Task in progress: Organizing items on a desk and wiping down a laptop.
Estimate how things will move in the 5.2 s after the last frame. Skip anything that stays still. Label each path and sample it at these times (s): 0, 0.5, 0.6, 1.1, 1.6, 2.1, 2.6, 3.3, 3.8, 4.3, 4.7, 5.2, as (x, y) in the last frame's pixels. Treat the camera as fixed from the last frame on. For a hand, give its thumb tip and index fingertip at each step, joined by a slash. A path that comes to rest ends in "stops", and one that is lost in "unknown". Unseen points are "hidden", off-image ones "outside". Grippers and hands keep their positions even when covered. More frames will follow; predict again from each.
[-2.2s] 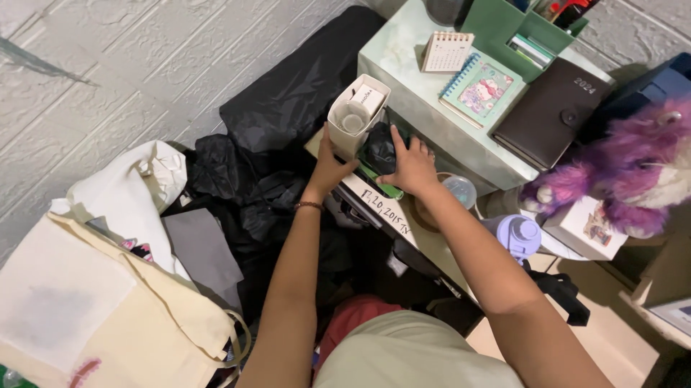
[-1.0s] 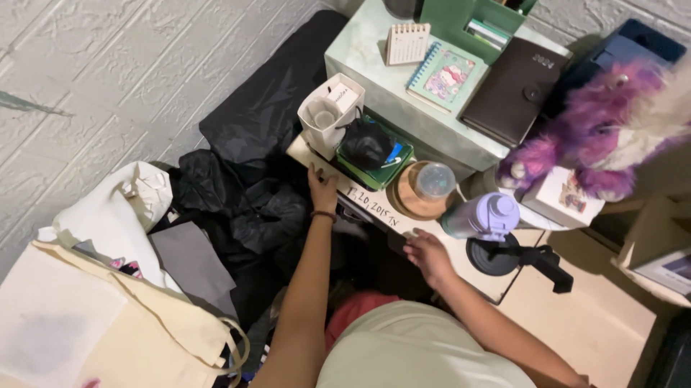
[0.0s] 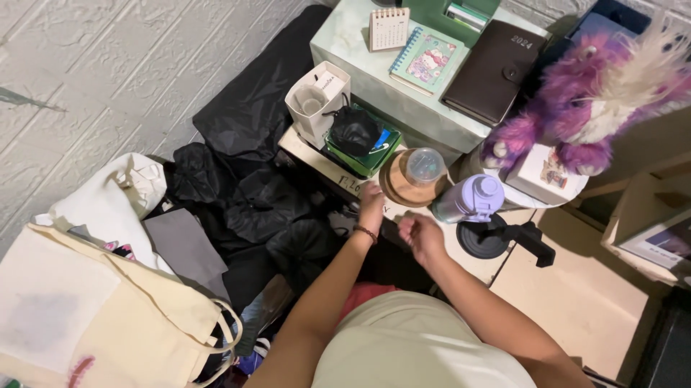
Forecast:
black pouch: (353, 130) (353, 130) (353, 130) (353, 130) (357, 126) (368, 128) stops
left hand: (380, 197)/(377, 180) (326, 139)/(300, 115) (329, 138)/(309, 116) (331, 141)/(311, 123) (333, 144)/(309, 129) (333, 144)/(310, 129) (332, 145)/(310, 125) (333, 144)/(306, 126) (329, 157)/(304, 141) (346, 181)/(329, 168) (319, 138)/(299, 120) (330, 138)/(303, 118)
right hand: (416, 213)/(409, 213) (371, 164)/(364, 171) (373, 165)/(367, 170) (380, 165)/(375, 166) (360, 159)/(360, 126) (364, 156)/(368, 130) (367, 197)/(366, 169) (363, 206)/(363, 175) (397, 217)/(398, 207) (383, 217)/(381, 208) (365, 190)/(373, 171) (364, 183)/(375, 164)

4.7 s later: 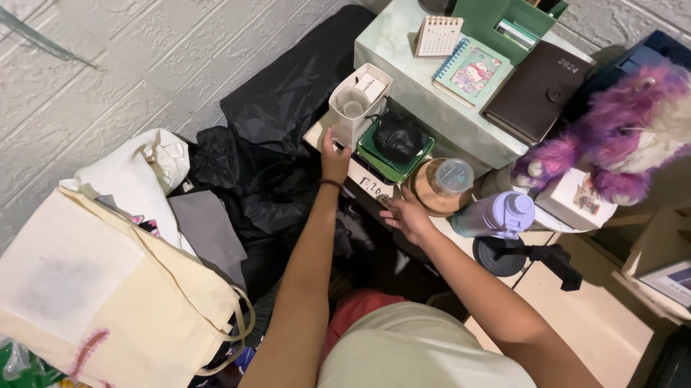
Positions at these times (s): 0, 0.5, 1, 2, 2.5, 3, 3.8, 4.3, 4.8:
small black photo frame: hidden hidden hidden hidden hidden outside outside (577, 354) (526, 307)
large green-edged photo frame: (669, 282) (669, 282) (669, 282) (669, 282) (669, 282) (669, 282) (669, 282) (669, 282) outside
left hand: (349, 145)/(330, 125) (360, 145)/(335, 123) (372, 158)/(358, 137) (355, 136)/(328, 116) (352, 146)/(320, 133) (466, 249)/(462, 241) (585, 369)/(596, 362) (569, 357)/(585, 341) (516, 309)/(527, 299)
right hand: (390, 202)/(399, 184) (390, 195)/(402, 177) (396, 196)/(415, 172) (393, 205)/(409, 184) (393, 210)/(407, 186) (469, 277)/(467, 276) outside (594, 370)/(596, 360) outside

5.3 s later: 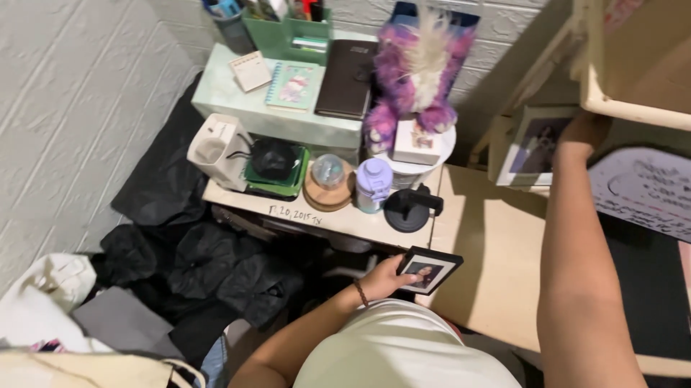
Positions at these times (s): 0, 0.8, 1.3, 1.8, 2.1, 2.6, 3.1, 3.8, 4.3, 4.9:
small black photo frame: (428, 271) (368, 261) (428, 300) (488, 274) hidden hidden hidden hidden hidden (493, 310)
large green-edged photo frame: (537, 147) (531, 222) (494, 317) (501, 330) (527, 322) (548, 319) (544, 333) (555, 340) (547, 336) (549, 339)
hanging whiteboard with writing: (646, 192) (646, 192) (646, 192) (646, 192) (646, 192) (662, 250) (667, 225) (684, 212) outside outside
left hand: (417, 278)/(421, 264) (358, 266)/(360, 245) (419, 292)/(423, 266) (479, 308)/(485, 294) (504, 296)/(500, 301) (522, 304)/(527, 305) (512, 326)/(515, 326) (516, 334)/(518, 332) (506, 328)/(507, 326) (496, 320)/(494, 317)
right hand: (595, 100)/(597, 97) (606, 191)/(593, 201) (536, 291)/(532, 297) (561, 318)/(553, 320) (593, 315)/(579, 315) (679, 301)/(653, 294) (636, 259)/(636, 248) (626, 237)/(625, 227) (616, 260)/(606, 247) (570, 337)/(550, 323)

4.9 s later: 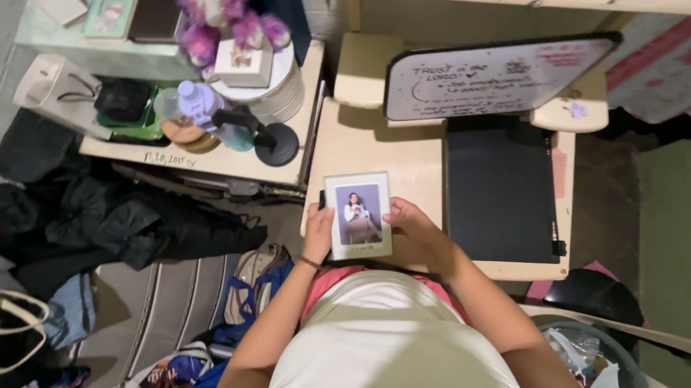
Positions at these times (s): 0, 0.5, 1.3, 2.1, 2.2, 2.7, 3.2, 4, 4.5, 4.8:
small black photo frame: (323, 202) (331, 173) (345, 165) stops
large green-edged photo frame: (358, 216) (386, 207) (388, 190) stops
pink comb: (559, 170) (559, 170) (567, 163) (501, 186) (444, 202) outside outside outside stops
mint spiral notebook: (109, 16) (109, 16) (109, 16) (109, 16) (109, 16) (109, 16) (109, 16) (109, 16) outside outside
left hand: (329, 211)/(335, 212) (320, 187)/(305, 164) (322, 202)/(317, 180) (348, 184)/(359, 176) (368, 185)/(383, 169) (140, 5)/outside outside outside (119, 9)/(94, 1) outside
right hand: (385, 213)/(377, 206) (404, 211)/(401, 197) (563, 176)/(576, 175) (548, 197)/(551, 190) (503, 201)/(502, 195) outside outside outside (120, 21)/(124, 12) (118, 22)/outside

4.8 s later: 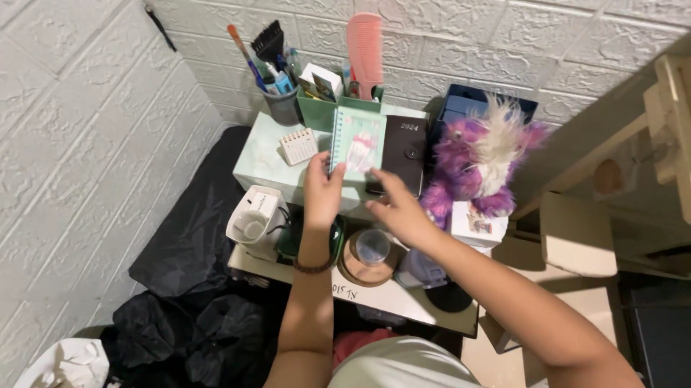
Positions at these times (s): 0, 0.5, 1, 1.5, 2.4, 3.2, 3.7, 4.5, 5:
small black photo frame: (505, 339) (505, 339) (505, 339) (505, 339) (407, 344) (324, 136) (337, 136) stops
large green-edged photo frame: (562, 370) (562, 370) (562, 370) (562, 370) (589, 380) (549, 322) (536, 303) (522, 270) (513, 215)
mint spiral notebook: (357, 144) (390, 158) (391, 152) stops
small desk calendar: (299, 145) (299, 145) (299, 145) (299, 145) (299, 145) (299, 145) (299, 145) (283, 133) (309, 225)
left hand: (345, 165)/(336, 153) (367, 170)/(363, 151) (386, 210)/(375, 183) (497, 364)/(486, 348) (388, 349)/(379, 343) (309, 124)/(307, 104) (293, 119)/(284, 105) (282, 147)/(254, 120) (298, 176)/(306, 172)
right hand: (369, 205)/(370, 174) (398, 205)/(401, 179) (508, 295)/(485, 253) outside/(645, 385) (617, 384)/(606, 370) (571, 323)/(563, 317) (560, 304)/(554, 300) (549, 273)/(541, 258) (544, 239)/(544, 224)

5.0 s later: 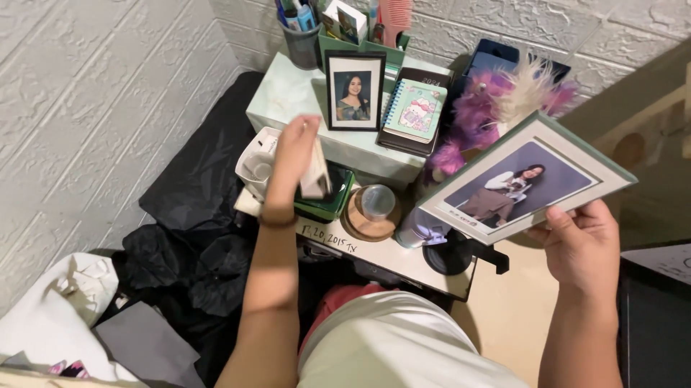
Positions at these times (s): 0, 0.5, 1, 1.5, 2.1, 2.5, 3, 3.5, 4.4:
small black photo frame: (354, 92) (355, 88) (304, 72) (289, 59) (289, 59) (289, 59) (298, 69) (202, 70) (203, 96)
large green-edged photo frame: (526, 181) (529, 178) (523, 178) (524, 175) (533, 183) (531, 183) (525, 187) (333, 68) (322, 65)
small desk calendar: (315, 172) (327, 106) (275, 99) (310, 102) (359, 100) stops
left hand: (310, 119)/(319, 117) (336, 71)/(331, 75) (287, 57)/(290, 44) (298, 74)/(282, 64) (345, 104)/(335, 86) (342, 103)/(341, 80) (287, 91)/(279, 69) (207, 107)/(183, 89) (208, 129)/(192, 111)
right hand: (554, 207)/(558, 193) (555, 203)/(556, 194) (546, 200)/(547, 187) (546, 196)/(542, 186) (556, 203)/(555, 190) (553, 203)/(550, 193) (547, 206)/(546, 194) (368, 66)/(366, 53) (343, 60)/(342, 45)

